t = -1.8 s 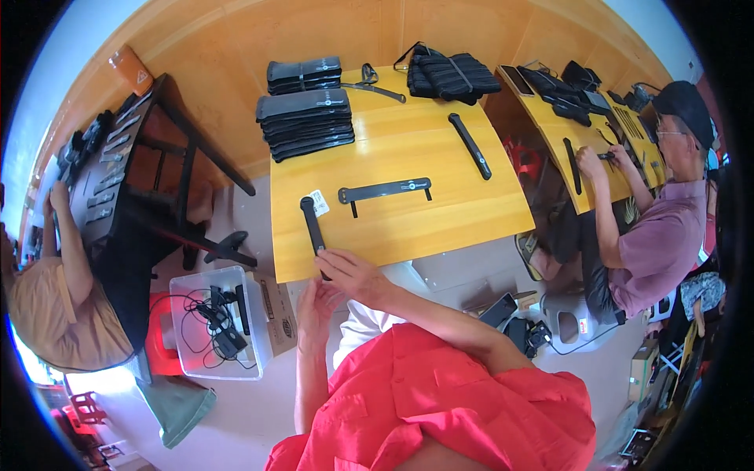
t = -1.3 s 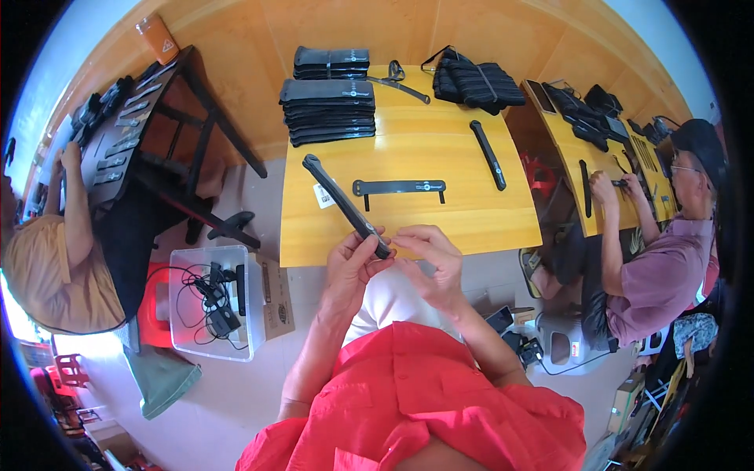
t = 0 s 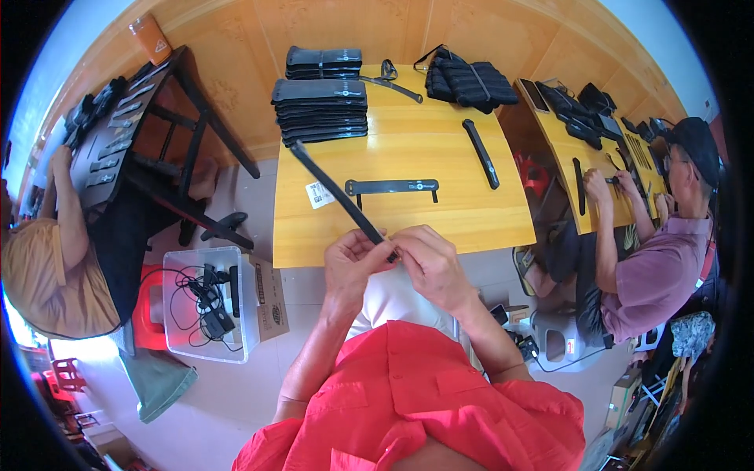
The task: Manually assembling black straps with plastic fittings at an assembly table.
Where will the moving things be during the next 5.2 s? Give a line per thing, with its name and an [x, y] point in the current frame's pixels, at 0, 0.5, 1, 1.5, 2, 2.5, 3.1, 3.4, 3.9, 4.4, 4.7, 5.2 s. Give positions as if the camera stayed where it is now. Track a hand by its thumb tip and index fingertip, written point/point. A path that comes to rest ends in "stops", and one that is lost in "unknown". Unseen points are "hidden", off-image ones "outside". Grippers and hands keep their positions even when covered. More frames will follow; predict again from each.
stack of narrow black straps: [344, 200] [338, 200] [336, 199] [330, 195] [329, 200] [342, 205] [337, 207] [337, 206] [335, 209] [379, 229] [367, 230] [370, 229]
single black strap with logo: hidden hidden hidden hidden hidden hidden hidden hidden hidden [412, 230] [395, 248] [393, 269]
left hand: [387, 242]/[383, 232] [386, 239]/[382, 227] [388, 242]/[381, 228] [389, 242]/[378, 229] [382, 239]/[375, 228] [377, 238]/[383, 230] [381, 244]/[380, 230] [382, 247]/[380, 232] [376, 249]/[373, 234] [397, 290]/[403, 275] [385, 276]/[393, 272] [384, 270]/[396, 266]
right hand: [402, 248]/[397, 241] [406, 248]/[402, 241] [404, 248]/[400, 242] [402, 248]/[398, 240] [399, 241]/[396, 238] [405, 252]/[401, 244] [402, 251]/[399, 247] [400, 250]/[398, 248] [395, 259]/[392, 254] [431, 214]/[431, 213] [426, 234]/[424, 235] [393, 290]/[403, 266]

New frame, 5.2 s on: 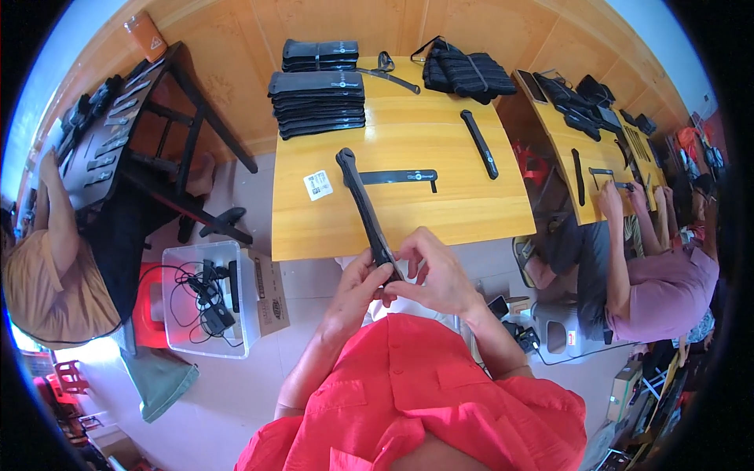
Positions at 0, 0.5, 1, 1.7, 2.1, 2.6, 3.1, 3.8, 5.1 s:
stack of narrow black straps: [369, 219] [409, 241] [298, 276] [300, 207] stops
single black strap with logo: [394, 259] [419, 261] [509, 210] [470, 258] [432, 274] [403, 239] [392, 195] [391, 187] [392, 188]
left hand: [384, 260]/[397, 257] [378, 285]/[379, 298] [270, 305]/[275, 321] [309, 232]/[293, 223] [406, 252]/[402, 219] [359, 254]/[363, 258] [343, 192]/[343, 191] stops
right hand: [393, 280]/[403, 256] [442, 253]/[441, 254] [555, 209]/[554, 214] [520, 239]/[517, 234] [443, 265]/[436, 256] [455, 225]/[453, 215] [442, 192]/[442, 191] [436, 185]/[436, 183] [438, 186]/[439, 179]

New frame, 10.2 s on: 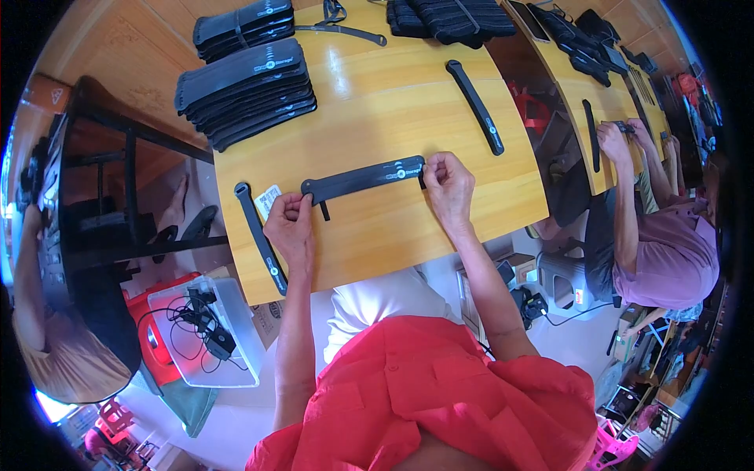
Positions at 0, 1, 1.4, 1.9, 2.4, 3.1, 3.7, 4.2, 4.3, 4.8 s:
stack of narrow black straps: [259, 237] [259, 237] [259, 237] [259, 237] [259, 237] [259, 237] [259, 237] [264, 241] [269, 251] [306, 282]
left hand: [307, 197]/[303, 196] [306, 194]/[302, 193] [296, 189]/[297, 188] [389, 210]/[365, 171] unknown
right hand: [429, 164]/[431, 163] [429, 162]/[430, 162] [435, 156]/[433, 154] [431, 156]/[429, 156] [402, 183]/[405, 159] [413, 190]/[424, 157] [401, 213]/[408, 183] [302, 287]/[277, 275] [307, 293]/[283, 282] [351, 318]/[341, 297]

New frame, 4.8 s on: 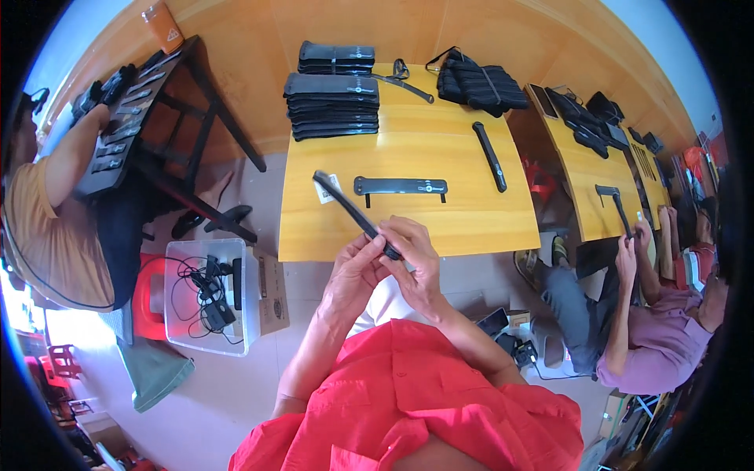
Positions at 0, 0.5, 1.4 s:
stack of narrow black straps: [357, 215] [375, 201] [361, 197]
left hand: [372, 237]/[386, 235] [398, 234]/[409, 228] [406, 237]/[404, 227]
right hand: [379, 258]/[381, 229] [430, 252]/[426, 241] [426, 251]/[422, 242]

